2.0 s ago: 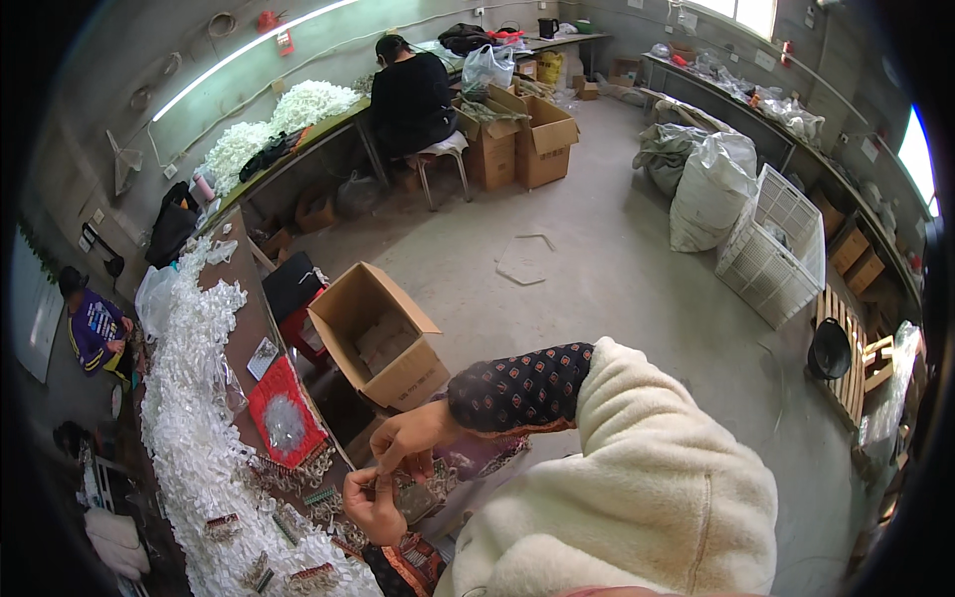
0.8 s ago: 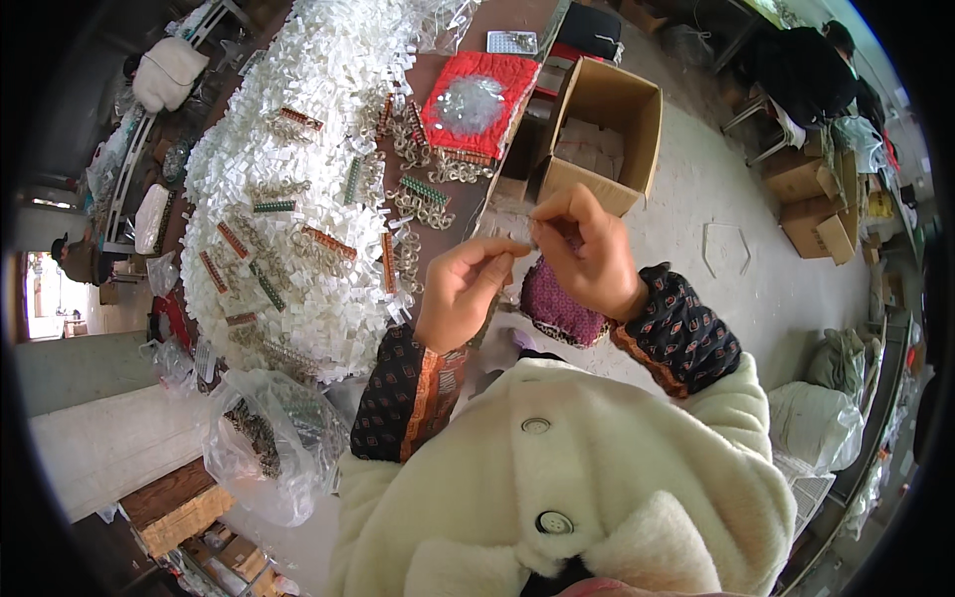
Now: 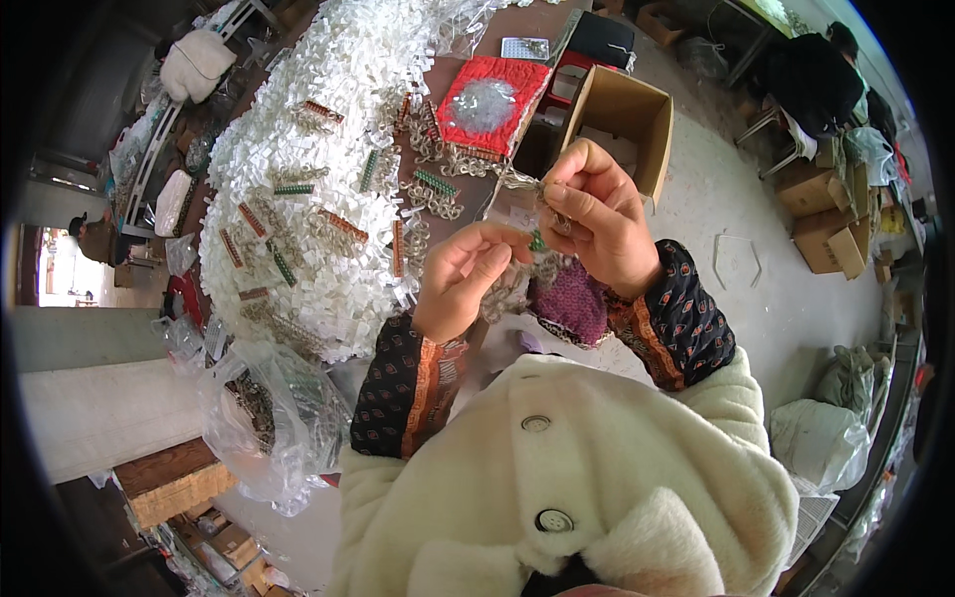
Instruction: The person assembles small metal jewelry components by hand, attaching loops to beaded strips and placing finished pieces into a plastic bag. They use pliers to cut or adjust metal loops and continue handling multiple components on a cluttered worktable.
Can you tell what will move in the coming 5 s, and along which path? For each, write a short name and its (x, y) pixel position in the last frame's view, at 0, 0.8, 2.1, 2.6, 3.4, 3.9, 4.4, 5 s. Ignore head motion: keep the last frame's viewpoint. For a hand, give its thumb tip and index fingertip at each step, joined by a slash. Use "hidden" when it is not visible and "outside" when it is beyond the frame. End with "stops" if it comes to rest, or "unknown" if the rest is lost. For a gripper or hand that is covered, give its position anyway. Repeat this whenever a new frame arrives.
green beaded strip with metal loops: (537, 243) (501, 252) hidden hidden (488, 358) (476, 434) (462, 472) (427, 445)
left hand: (507, 253)/(523, 241) (465, 262)/(463, 257) (487, 256)/(482, 252) (504, 271)/(503, 261) (496, 357)/(495, 350) (486, 427)/(482, 418) (470, 466)/(466, 460) (428, 448)/(416, 426)
right hand: (558, 190)/(565, 186) (558, 336)/(552, 332) (515, 240)/(520, 214) (549, 297)/(505, 282) (523, 370)/(517, 369) (474, 425)/(473, 424) (491, 473)/(480, 475) (425, 443)/(422, 435)

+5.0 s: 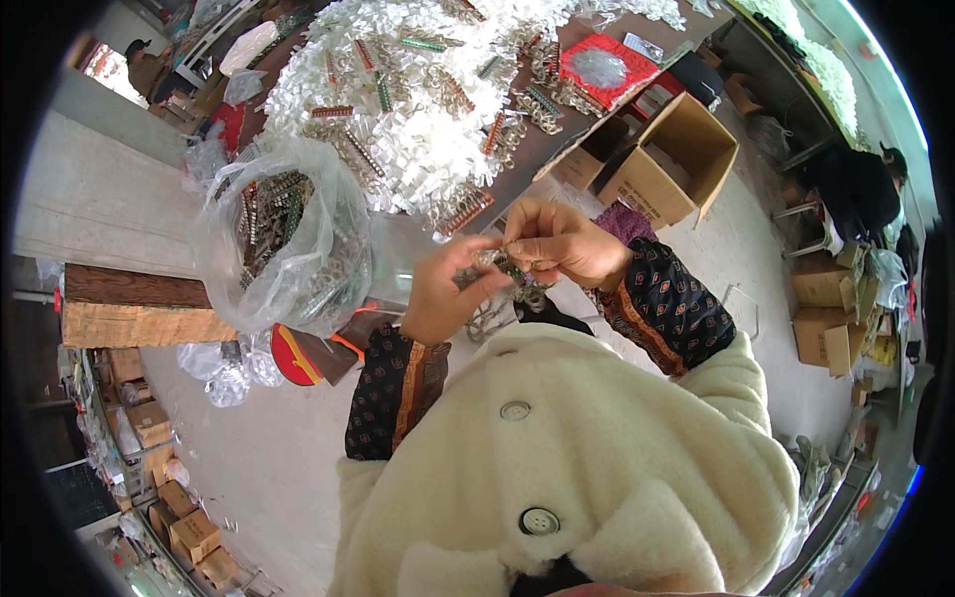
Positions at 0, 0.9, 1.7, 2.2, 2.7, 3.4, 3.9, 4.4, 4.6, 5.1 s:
green beaded strip with metal loops: (506, 266) (436, 159) (434, 165) (435, 162) (436, 157) hidden hidden hidden hidden hidden
orange-brown beaded strip with metal loops: hidden hidden hidden hidden hidden hidden (238, 243) (191, 239) (224, 249) (356, 192)
orange-backed beaded strip with metal loops: hidden hidden hidden hidden hidden hidden hidden (262, 152) (259, 132) (383, 67)
left hand: (499, 276)/(496, 248) (405, 154)/(415, 158) (406, 163)/(402, 168) (422, 190)/(417, 189) (444, 189)/(430, 174) (265, 268)/(267, 248) (232, 261)/(230, 246) (185, 235)/(202, 219) (209, 232)/(212, 210) (322, 177)/(345, 157)
right hand: (515, 252)/(514, 244) (464, 139)/(456, 140) (446, 146)/(454, 156) (449, 132)/(452, 140) (444, 136)/(450, 124) (306, 222)/(298, 221) (288, 201)/(269, 203) (279, 162)/(278, 149) (277, 146)/(273, 132) (403, 86)/(397, 82)

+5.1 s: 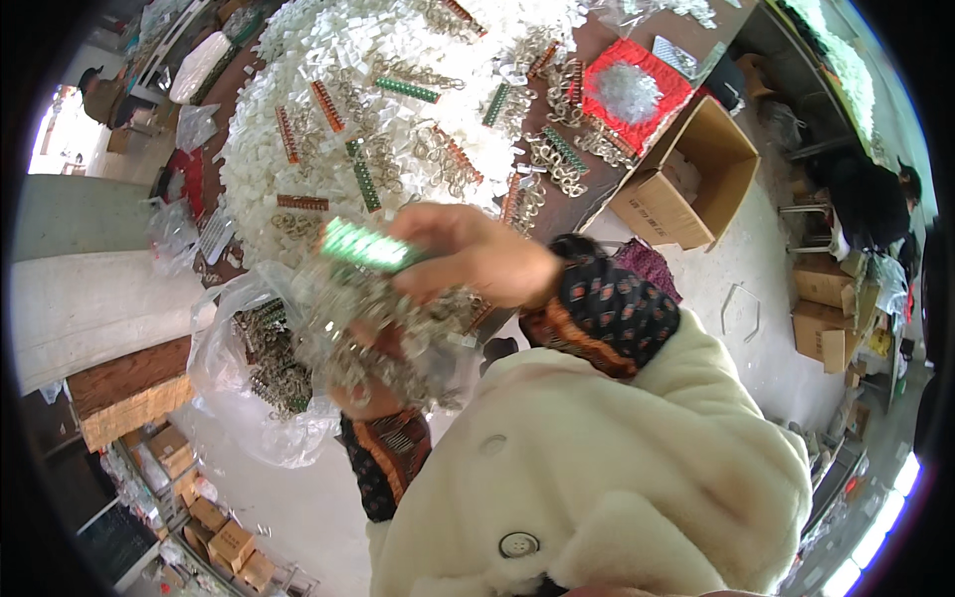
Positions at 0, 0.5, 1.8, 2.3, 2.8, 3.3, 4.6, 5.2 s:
orange-brown beaded strip with metal loops: (366, 358) (498, 271) (400, 274) (485, 208) (537, 167) (527, 210) (352, 275) (395, 329)
orange-backed beaded strip with metal loops: (366, 245) (540, 188) (390, 37) (401, 35) stops
green beaded strip with metal loops: hidden hidden (400, 249) (517, 187) (589, 127) (601, 27) (594, 39) (594, 39)
left hand: (320, 343)/(340, 313) (487, 248)/(503, 236) (371, 273)/(410, 269) (457, 194)/(482, 183) (529, 173)/(543, 164) (498, 203)/(501, 184) (357, 283)/(361, 270) (405, 339)/(392, 335)
right hand: (405, 284)/(392, 259) (560, 217)/(544, 197) (405, 40)/(397, 25) (488, 179)/(476, 172) (602, 140)/(575, 133) (601, 30)/(592, 27) (720, 289)/(691, 271) (619, 398)/(603, 390)

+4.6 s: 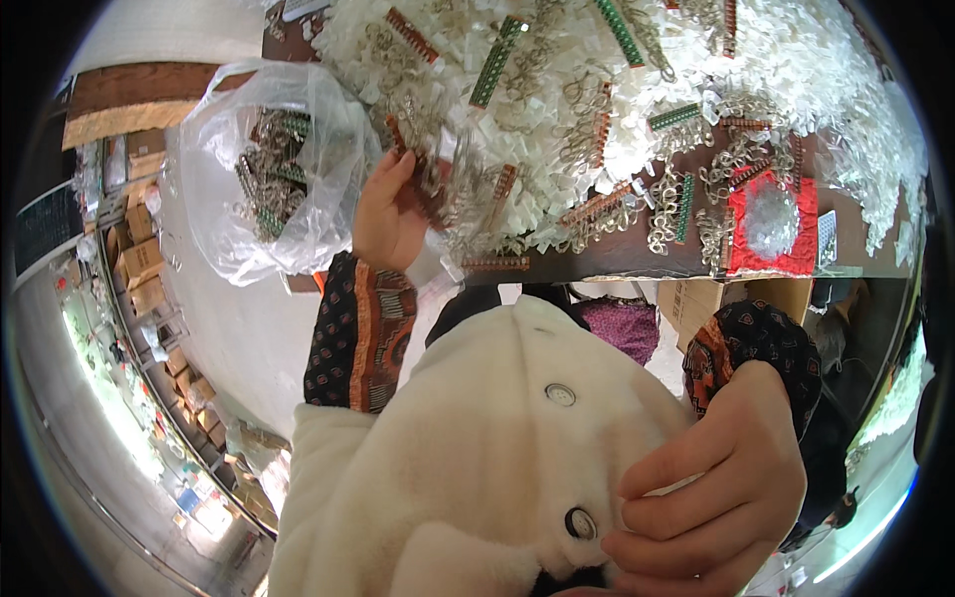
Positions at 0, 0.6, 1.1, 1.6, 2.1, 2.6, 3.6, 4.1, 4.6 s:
orange-brown beaded strip with metal loops: (403, 149) (407, 206) (404, 210) (396, 207) (390, 212) (385, 218) (397, 216) stops
left hand: (401, 161)/(416, 148) (407, 222)/(398, 206) (408, 235)/(400, 210) (398, 230)/(391, 208) (394, 247)/(386, 231) (391, 264)/(381, 249) (410, 259)/(408, 243) (574, 288)/(574, 228) (578, 277)/(574, 212)
right hand: (644, 586)/(647, 567) (521, 579)/(517, 563) (433, 568)/(423, 554) (684, 242)/(688, 229) (746, 168)/(754, 154) (755, 137)/(752, 127) (620, 174)/(611, 143) (603, 162)/(600, 136) (603, 163)/(597, 136)

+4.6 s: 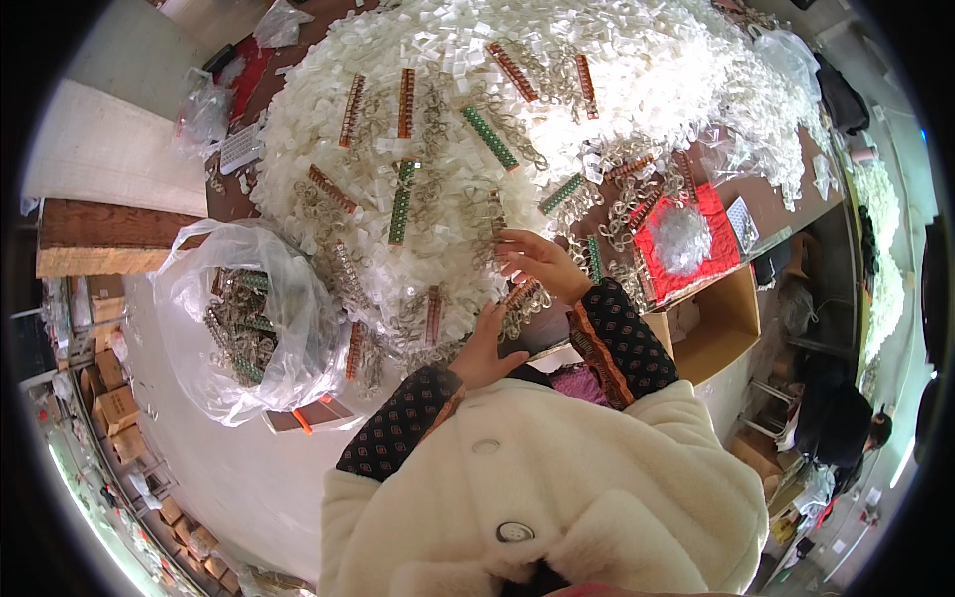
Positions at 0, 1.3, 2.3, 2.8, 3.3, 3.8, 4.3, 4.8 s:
orange-brown beaded strip with metal loops: (354, 351) (354, 351) (354, 351) (354, 351) (354, 351) (361, 337) (357, 351) (256, 370)
left hand: (521, 359)/(502, 305) (536, 345)/(501, 296) (537, 342)/(503, 294) (542, 364)/(508, 310) (504, 388)/(500, 364) (364, 365)/(351, 351) (362, 377)/(350, 364) (291, 401)/(278, 383)
right hand: (510, 257)/(501, 235) (372, 158)/(369, 139) (339, 274)/(349, 277) (347, 299)/(367, 282) (355, 300)/(360, 284) (473, 330)/(463, 328) (476, 343)/(470, 341) (463, 350)/(456, 347)

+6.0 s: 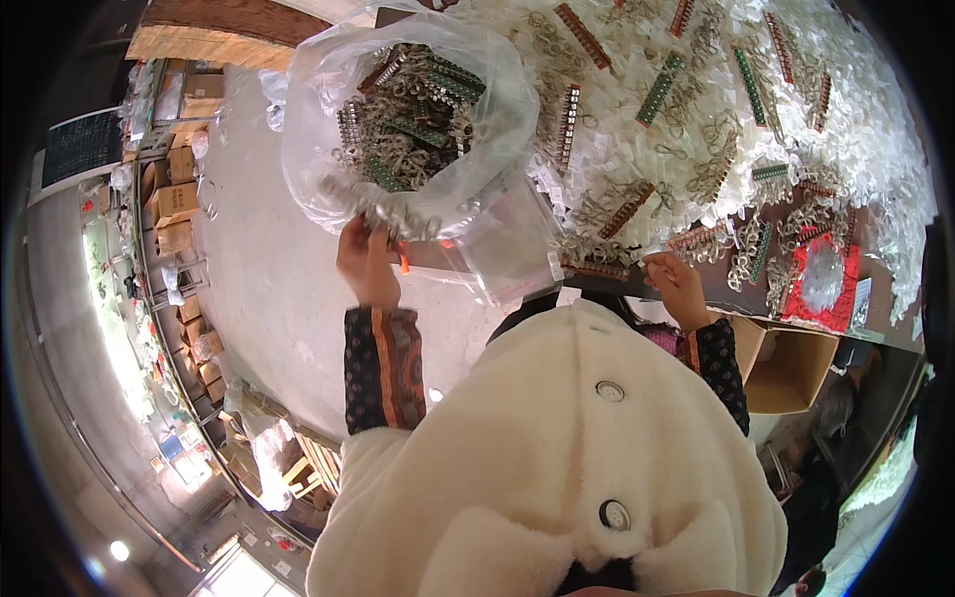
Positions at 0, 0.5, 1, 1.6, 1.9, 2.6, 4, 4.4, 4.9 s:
orange-brown beaded strip with metal loops: (373, 209) (389, 186) hidden hidden hidden hidden hidden hidden hidden
green beaded strip with metal loops: (770, 173) (770, 173) (770, 173) (770, 173) (770, 173) (764, 167) (763, 211) (751, 219) (769, 225)
orange beaded strip with metal loops: (816, 188) (816, 188) (816, 188) (816, 188) (816, 188) (825, 192) (856, 198) stops
dark red beaded strip with metal loops: (813, 230) (813, 230) (813, 230) (813, 230) (813, 230) (813, 230) (813, 230) (816, 218) (829, 241)
stool with purple knitted cushion: (661, 337) (661, 337) (662, 364) (673, 396) (670, 403) hidden hidden hidden hidden
left hand: (378, 229)/(374, 213) (379, 198)/(359, 188) (523, 224)/(528, 205) (504, 246)/(510, 230) (559, 258)/(565, 247) (749, 183)/(752, 162) (759, 212)/(754, 200) (750, 224)/(747, 210) (766, 228)/(763, 212)
right hand: (651, 268)/(645, 262) (681, 300)/(677, 296) (646, 381)/(641, 380) (635, 387)/(630, 387) (705, 365)/(702, 360) (804, 197)/(802, 191) (861, 191)/(870, 181) (824, 222)/(824, 206) (835, 260)/(841, 248)

